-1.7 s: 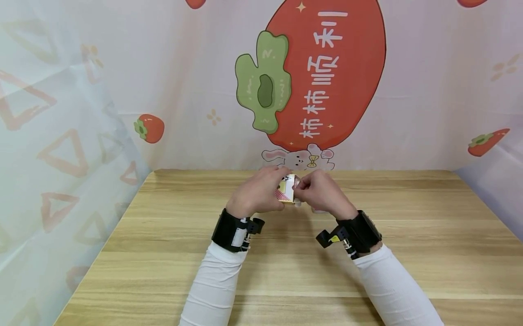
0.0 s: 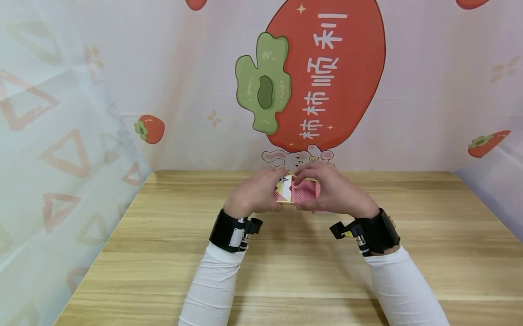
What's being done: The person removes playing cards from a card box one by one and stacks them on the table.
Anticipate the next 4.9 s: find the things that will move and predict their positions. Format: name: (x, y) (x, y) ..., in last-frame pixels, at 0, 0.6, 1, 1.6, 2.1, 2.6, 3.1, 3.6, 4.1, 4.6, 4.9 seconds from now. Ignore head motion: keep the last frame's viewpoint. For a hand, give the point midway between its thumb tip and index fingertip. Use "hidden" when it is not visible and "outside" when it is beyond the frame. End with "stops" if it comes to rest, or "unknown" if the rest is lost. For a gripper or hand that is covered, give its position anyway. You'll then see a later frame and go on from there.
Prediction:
pink-backed playing card: (303, 191) (302, 189) (306, 189) (326, 166) (326, 168) (323, 175) (321, 182) (322, 188) (320, 191) stops
left hand: (282, 193) (279, 190) (276, 190) stops
right hand: (292, 199) (297, 200) (304, 199) (323, 176) (323, 177) (320, 185) (320, 191) (317, 192) (315, 194) (313, 198) (314, 200)

